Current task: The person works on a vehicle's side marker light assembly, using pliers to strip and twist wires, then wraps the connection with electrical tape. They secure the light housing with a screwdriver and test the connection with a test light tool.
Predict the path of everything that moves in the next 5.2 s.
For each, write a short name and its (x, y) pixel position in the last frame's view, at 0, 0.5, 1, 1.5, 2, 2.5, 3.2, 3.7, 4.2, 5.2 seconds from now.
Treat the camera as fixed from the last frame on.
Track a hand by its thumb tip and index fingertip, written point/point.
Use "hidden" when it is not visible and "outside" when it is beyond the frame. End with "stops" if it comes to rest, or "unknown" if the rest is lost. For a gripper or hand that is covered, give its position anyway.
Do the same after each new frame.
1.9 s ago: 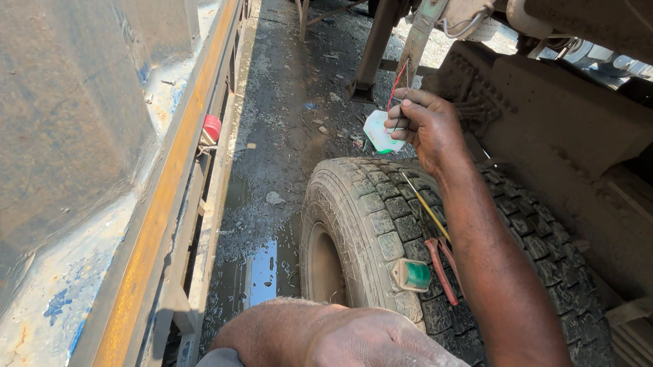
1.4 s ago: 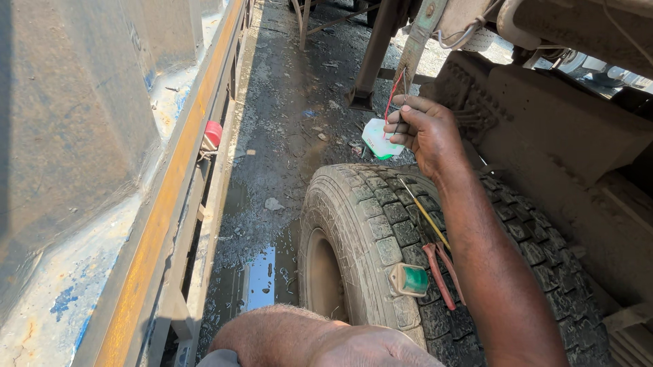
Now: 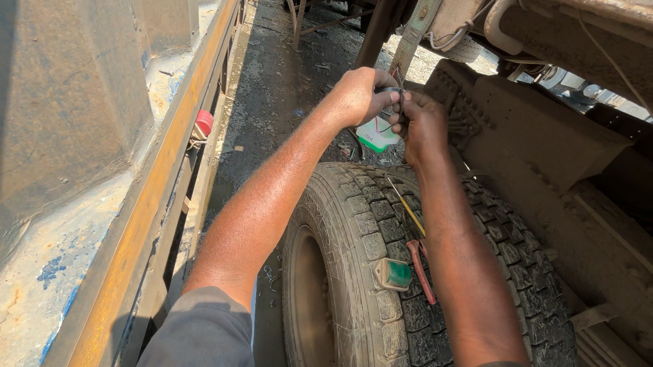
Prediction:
green and white marker light with wires: (377, 136) (371, 131) (383, 134) (388, 138) (377, 140) (389, 131) (392, 135) (381, 143) (392, 137) (387, 140)
roll of black electrical tape: (391, 94) (398, 94) (395, 86) (393, 86) (412, 83) (404, 91) (392, 101) (396, 100) (401, 99) (373, 118)
left hand: (395, 97)/(390, 89) (394, 92)/(389, 92) (393, 79)/(393, 78) (396, 76)/(395, 76) (421, 72)/(406, 72) (402, 83)/(403, 90) (395, 80)/(393, 101) (421, 78)/(407, 82) (404, 104)/(390, 109) (384, 148)/(365, 131)
right hand: (405, 93)/(396, 99) (413, 92)/(401, 100) (408, 99)/(404, 101) (405, 98)/(404, 94) (393, 100)/(398, 103) (417, 79)/(405, 88) (405, 101)/(402, 102) (405, 103)/(408, 104) (410, 92)/(410, 100) (388, 84)/(391, 95)

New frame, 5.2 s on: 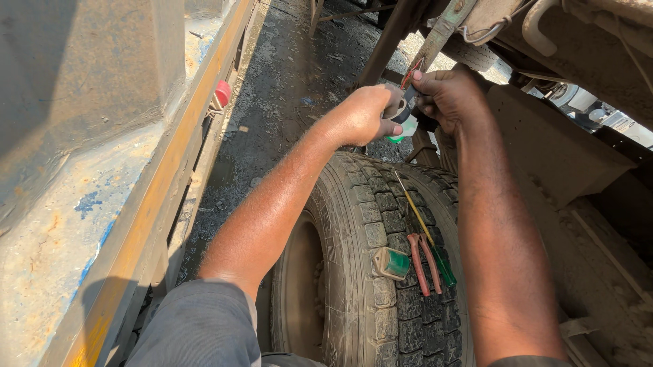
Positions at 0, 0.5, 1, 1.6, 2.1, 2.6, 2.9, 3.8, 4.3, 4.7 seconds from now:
green and white marker light with wires: (404, 129) (383, 122) (372, 108) (359, 97) (366, 107) (380, 120) (394, 124) (365, 96) (360, 93) (367, 104)
roll of black electrical tape: (395, 105) (390, 86) (382, 66) hidden hidden (374, 44) (366, 70) (366, 53) hidden hidden
left hand: (402, 135)/(385, 117) (393, 103)/(380, 85) (382, 84)/(381, 43) (376, 73)/(374, 64) (386, 79)/(374, 77) (400, 30)/(398, 42) (382, 74)/(379, 57) (358, 58)/(369, 33) (416, 305)/(418, 263) (399, 326)/(408, 297)
right hand: (412, 74)/(413, 86) (408, 71)/(404, 79) (411, 61)/(400, 68) (402, 53)/(392, 54) (398, 65)/(394, 70) (410, 83)/(408, 77) (425, 100)/(425, 91) (405, 74)/(400, 65) (410, 84)/(407, 73) (416, 91)/(409, 78)

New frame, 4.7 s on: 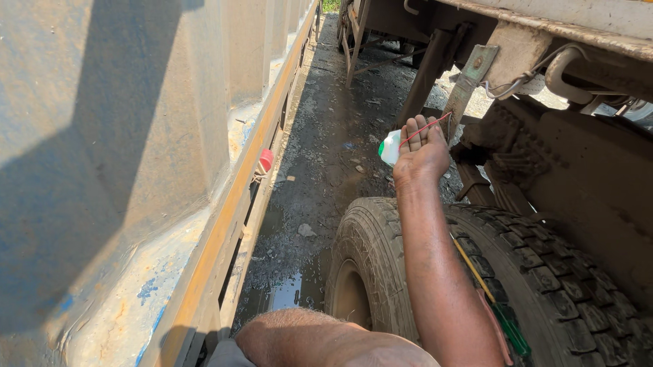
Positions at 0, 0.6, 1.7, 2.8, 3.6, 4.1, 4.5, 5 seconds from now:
green and white marker light with wires: (390, 149) (399, 162) (401, 163) (403, 161) (404, 165) (403, 166) (402, 164) (398, 162)
roll of black electrical tape: hidden hidden (418, 98) (422, 89) (425, 121) (427, 120) hidden hidden
left hand: outside outside (428, 100)/(429, 93) (430, 63)/(422, 82) (430, 118)/(436, 119) (428, 118)/(427, 122) (420, 116)/(423, 117) (414, 123)/(417, 121)

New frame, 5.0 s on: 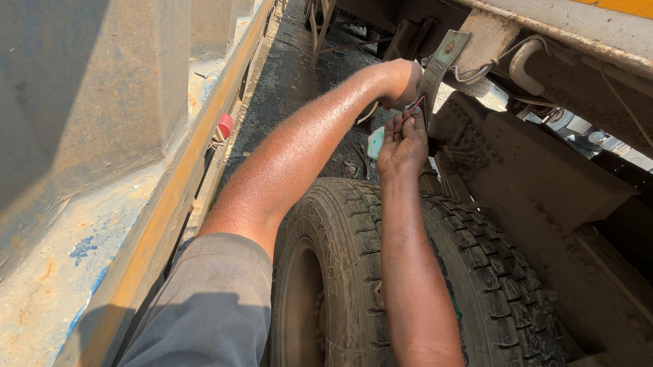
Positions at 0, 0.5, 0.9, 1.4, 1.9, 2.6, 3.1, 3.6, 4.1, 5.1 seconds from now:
green and white marker light with wires: (375, 143) (380, 148) (383, 145) (384, 103) (379, 137) (368, 134) (353, 102) (394, 79) (395, 77) (423, 80)
left hand: (395, 104)/(398, 103) (396, 106)/(396, 100) (401, 109)/(397, 97) (443, 176)/(442, 174) (360, 130)/(357, 129) (378, 139)/(368, 115) (352, 97)/(361, 92) (409, 87)/(390, 66) (407, 90)/(389, 64) (345, 113)/(340, 110)
right hand: (412, 118)/(414, 108) (415, 111)/(410, 107) (416, 107)/(411, 104) (463, 125)/(438, 96) (421, 100)/(416, 90) (415, 118)/(417, 105) (387, 105)/(392, 98) (428, 96)/(429, 87) (411, 87)/(425, 61) (409, 96)/(442, 63)

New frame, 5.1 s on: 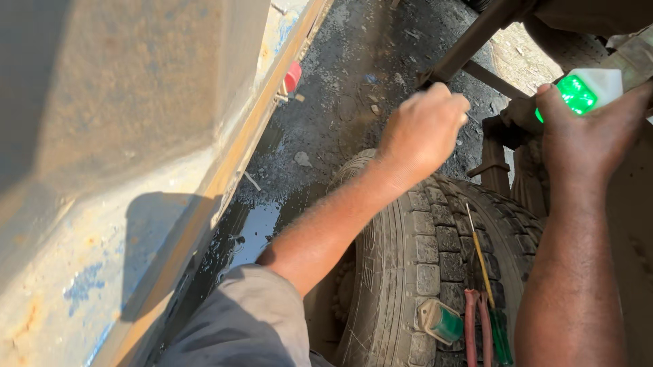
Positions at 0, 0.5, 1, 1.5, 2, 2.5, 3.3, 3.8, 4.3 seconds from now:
green and white marker light with wires: (582, 94) (589, 92) (591, 91) (585, 107) (571, 108) (567, 109) hidden hidden (589, 111)
long screwdriver with green handle and yellow shaft: (487, 283) (487, 283) (487, 283) (487, 283) (487, 283) (487, 283) (487, 283) (477, 277) (450, 213)
left hand: (466, 113)/(459, 107) (425, 120)/(422, 114) unknown
right hand: (549, 109)/(627, 78) (556, 102)/(621, 68) (556, 98)/(625, 69) (552, 98)/(616, 68) (544, 103)/(601, 73) (539, 101)/(636, 89) unknown

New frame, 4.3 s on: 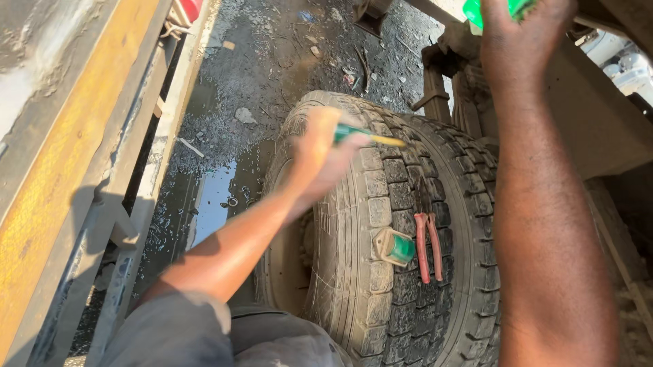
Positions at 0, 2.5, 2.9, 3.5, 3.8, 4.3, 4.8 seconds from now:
green and white marker light with wires: (502, 10) hidden (492, 1) outside outside outside outside
long screwdriver with green handle and yellow shaft: (375, 139) hidden (318, 54) (339, 56) (361, 58) (385, 85) (384, 67)

